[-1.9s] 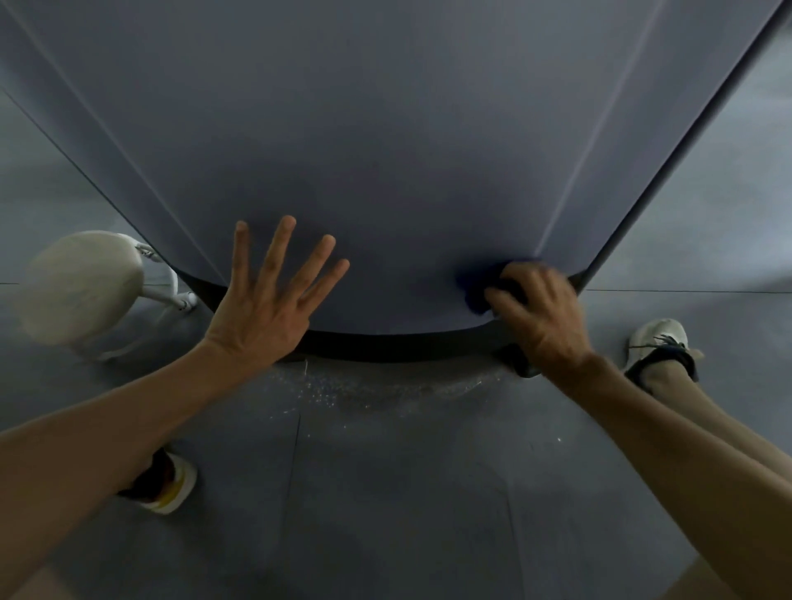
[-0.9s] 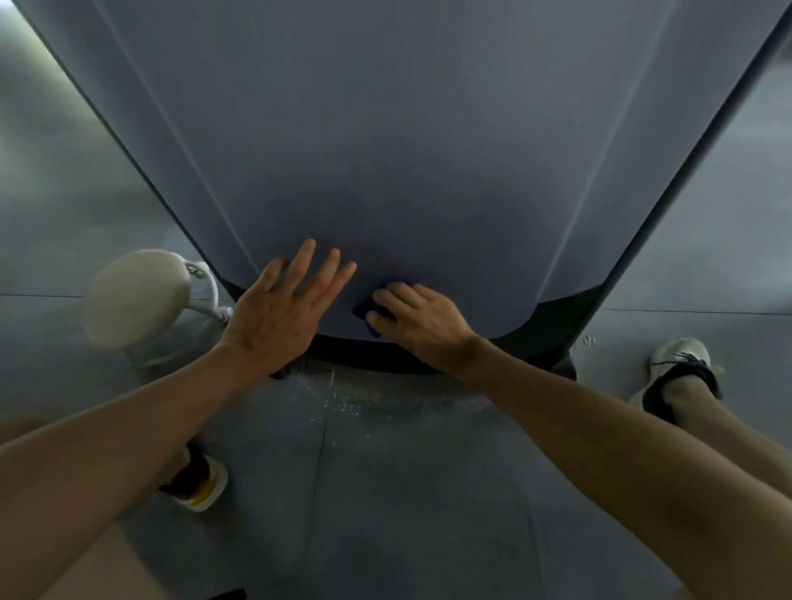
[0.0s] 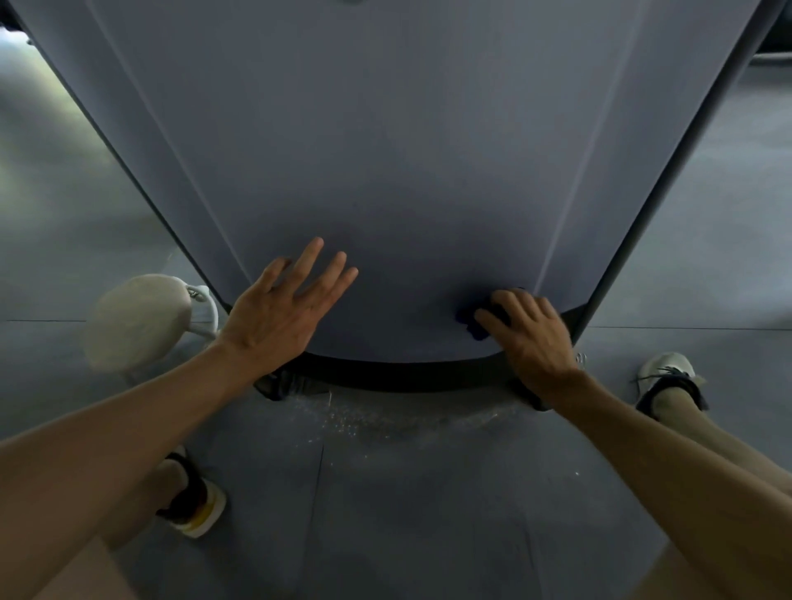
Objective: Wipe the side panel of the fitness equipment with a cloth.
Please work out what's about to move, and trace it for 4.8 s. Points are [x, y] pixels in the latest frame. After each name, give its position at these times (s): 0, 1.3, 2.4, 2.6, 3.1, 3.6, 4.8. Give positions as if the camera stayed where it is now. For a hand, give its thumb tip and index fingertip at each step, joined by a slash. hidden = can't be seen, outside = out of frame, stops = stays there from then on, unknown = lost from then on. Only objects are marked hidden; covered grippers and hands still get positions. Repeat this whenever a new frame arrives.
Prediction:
blue cloth: [480, 317] [582, 202] [570, 272] [551, 296] [545, 253] [600, 237] [524, 310]
left hand: [313, 301]/[349, 258] [531, 194]/[600, 157] [620, 233]/[642, 211] [601, 223]/[636, 211] [560, 215]/[608, 200] [560, 230]/[615, 205] [576, 274]/[616, 257]
right hand: [506, 342]/[485, 306] [580, 224]/[605, 210] [565, 290]/[601, 286] [539, 321]/[579, 304] [527, 283]/[580, 260] [579, 260]/[638, 244] [506, 337]/[548, 314]

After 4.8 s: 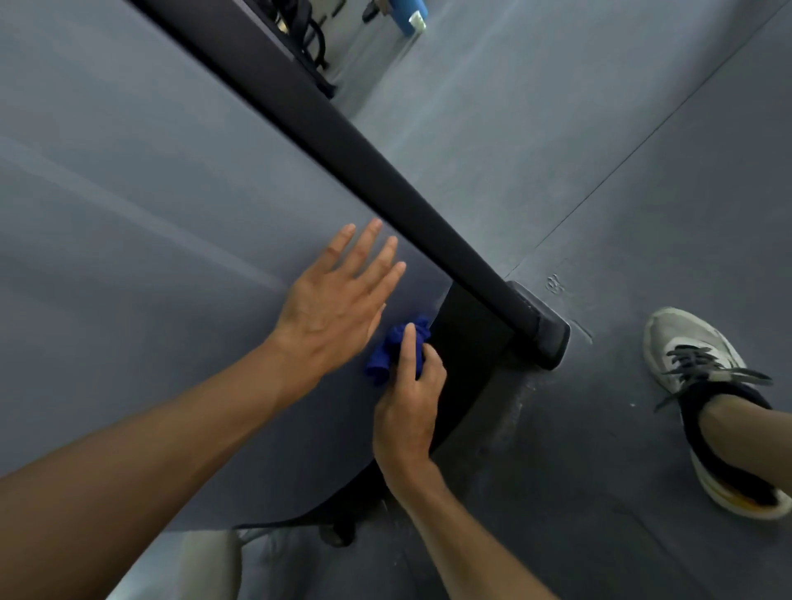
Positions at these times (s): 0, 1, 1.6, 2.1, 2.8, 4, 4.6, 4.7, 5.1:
blue cloth: [396, 348] [483, 349] [462, 399] [426, 321] [470, 285] [500, 312] [454, 374] [444, 366] [335, 336]
left hand: [383, 296]/[403, 248] [415, 322]/[442, 279] [397, 333]/[427, 292] [383, 337]/[411, 295] [403, 337]/[430, 294] [418, 345]/[440, 301] [347, 406]/[369, 362] [317, 431]/[333, 384] [237, 499]/[239, 444]
right hand: [405, 382]/[417, 332] [475, 381]/[503, 336] [455, 424]/[477, 389] [426, 345]/[449, 305] [471, 316]/[490, 270] [505, 343]/[518, 299] [461, 396]/[471, 357] [447, 384]/[458, 350] [356, 359]/[337, 329]

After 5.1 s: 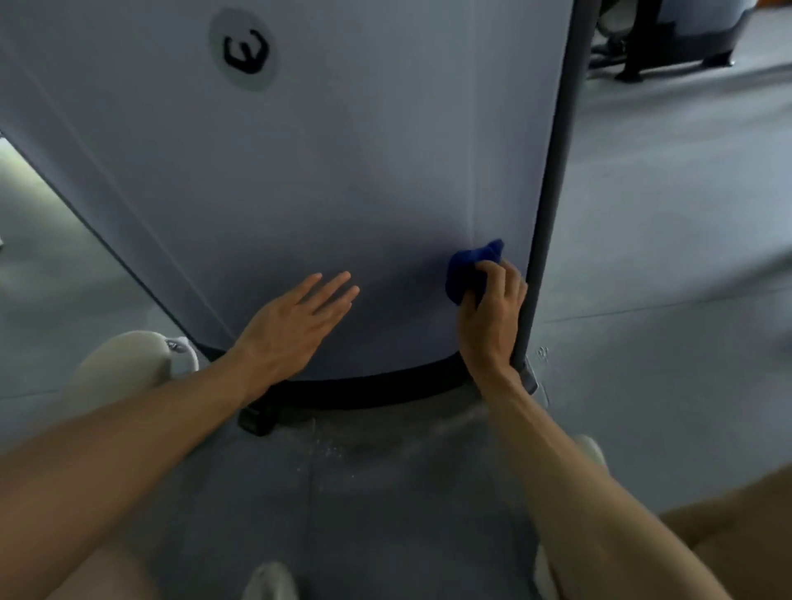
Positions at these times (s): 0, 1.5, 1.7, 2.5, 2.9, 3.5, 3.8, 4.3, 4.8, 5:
blue cloth: [470, 270] [361, 403] [288, 401] [327, 405] [242, 403] [242, 396] [239, 388] [247, 372] [361, 365] [389, 347]
right hand: [471, 292]/[477, 266] [377, 390]/[354, 397] [301, 400]/[290, 393] [342, 410]/[311, 411] [251, 404]/[223, 397] [256, 400]/[224, 388] [248, 384]/[216, 370] [259, 366]/[222, 355] [386, 358]/[348, 357] [411, 353]/[374, 347]

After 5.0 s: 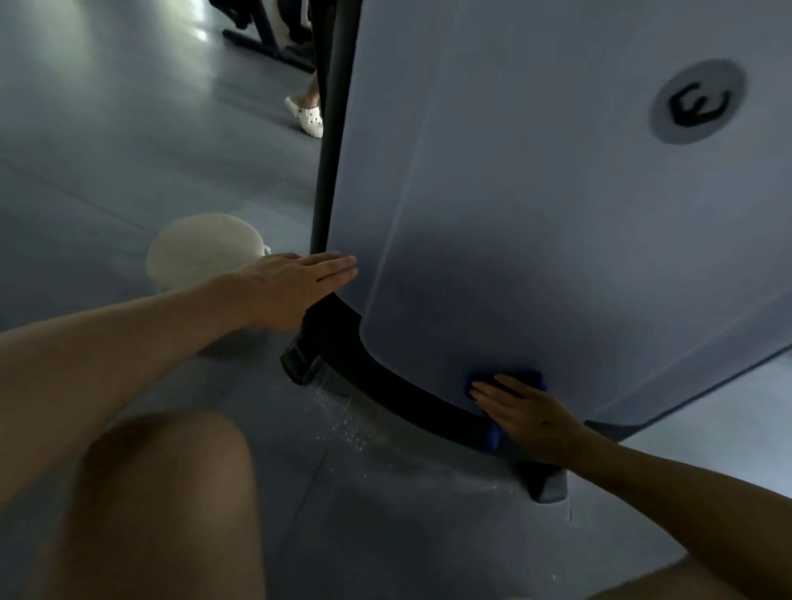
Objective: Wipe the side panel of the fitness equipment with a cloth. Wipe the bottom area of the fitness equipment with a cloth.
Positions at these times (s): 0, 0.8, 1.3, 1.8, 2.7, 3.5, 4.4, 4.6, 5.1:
blue cloth: [501, 398] [558, 293] [473, 119] outside hidden hidden hidden hidden hidden
left hand: [304, 296]/[360, 260] [536, 316]/[535, 248] [450, 99]/[450, 93] outside unknown
right hand: [519, 417]/[488, 389] [580, 316]/[579, 274] [506, 123]/[516, 102] outside unknown

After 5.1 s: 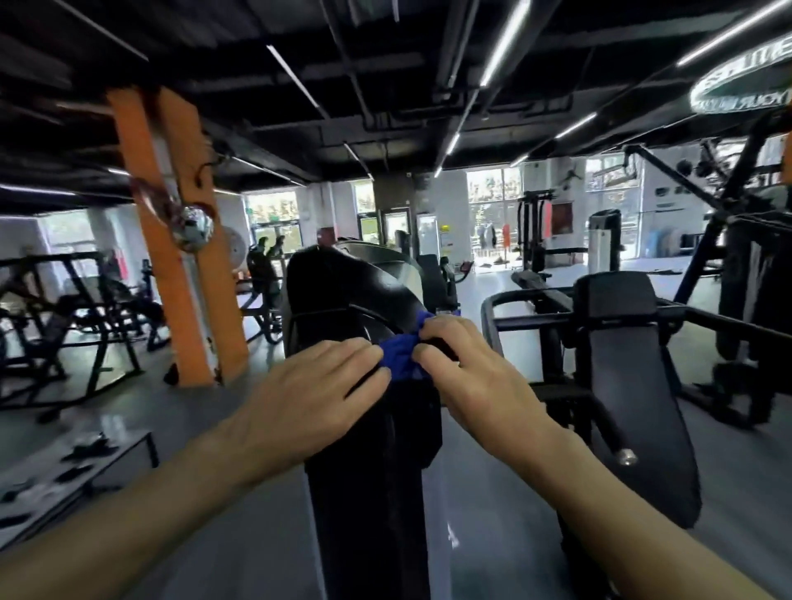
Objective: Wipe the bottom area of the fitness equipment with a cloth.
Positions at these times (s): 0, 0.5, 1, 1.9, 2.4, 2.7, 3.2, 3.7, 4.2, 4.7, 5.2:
blue cloth: [401, 354] [381, 318] [392, 324] [393, 329] [414, 300] [391, 299] [393, 331] [436, 283] [441, 342] [430, 328] [424, 332]
left hand: [361, 367]/[377, 363] [361, 328]/[374, 306] [390, 308]/[394, 294] [394, 350]/[395, 321] [374, 312]/[399, 288] [398, 360]/[382, 333] [388, 373]/[374, 337] [404, 344]/[397, 299] [419, 344]/[395, 308] [444, 368]/[408, 305] [456, 395]/[418, 310]
right hand: [434, 361]/[425, 351] [407, 313]/[389, 299] [403, 295]/[388, 288] [402, 357]/[386, 327] [422, 316]/[424, 273] [422, 340]/[396, 304] [397, 365]/[385, 312] [446, 301]/[439, 281] [450, 352]/[439, 325] [439, 341]/[426, 317] [425, 359]/[427, 322]

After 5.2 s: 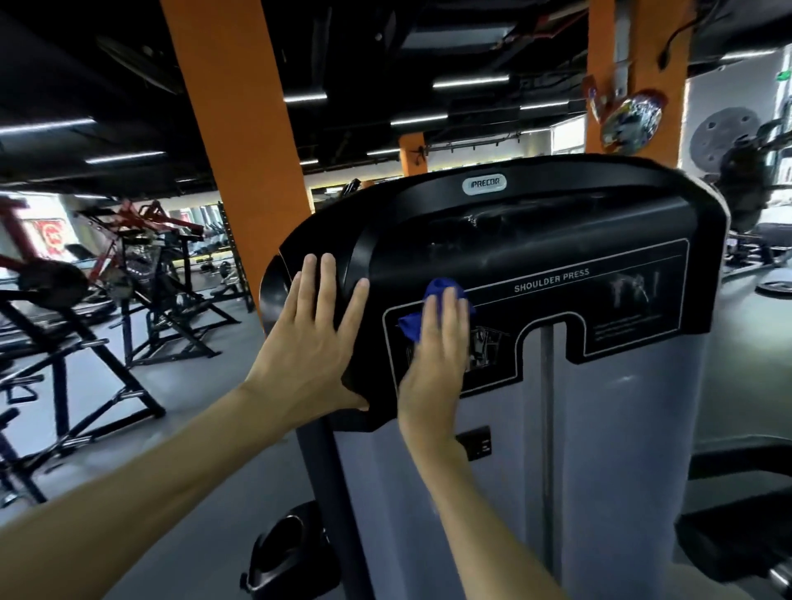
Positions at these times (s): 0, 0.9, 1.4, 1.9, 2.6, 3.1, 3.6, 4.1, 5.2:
blue cloth: [432, 310] [469, 334] [489, 374] [391, 379] [415, 370] [436, 358] [460, 342] [481, 322] [422, 286]
left hand: [382, 399]/[353, 274] [378, 405]/[359, 275] [372, 407]/[356, 276] [369, 407]/[356, 284] [390, 400]/[361, 277] [421, 383]/[387, 273] [426, 377]/[401, 271] [443, 334]/[416, 267] [392, 298]/[382, 251]
right hand: [421, 344]/[434, 298] [469, 379]/[481, 322] [474, 399]/[505, 363] [397, 415]/[388, 372] [423, 410]/[415, 355] [440, 391]/[436, 344] [461, 379]/[460, 329] [480, 360]/[483, 309] [421, 326]/[419, 280]

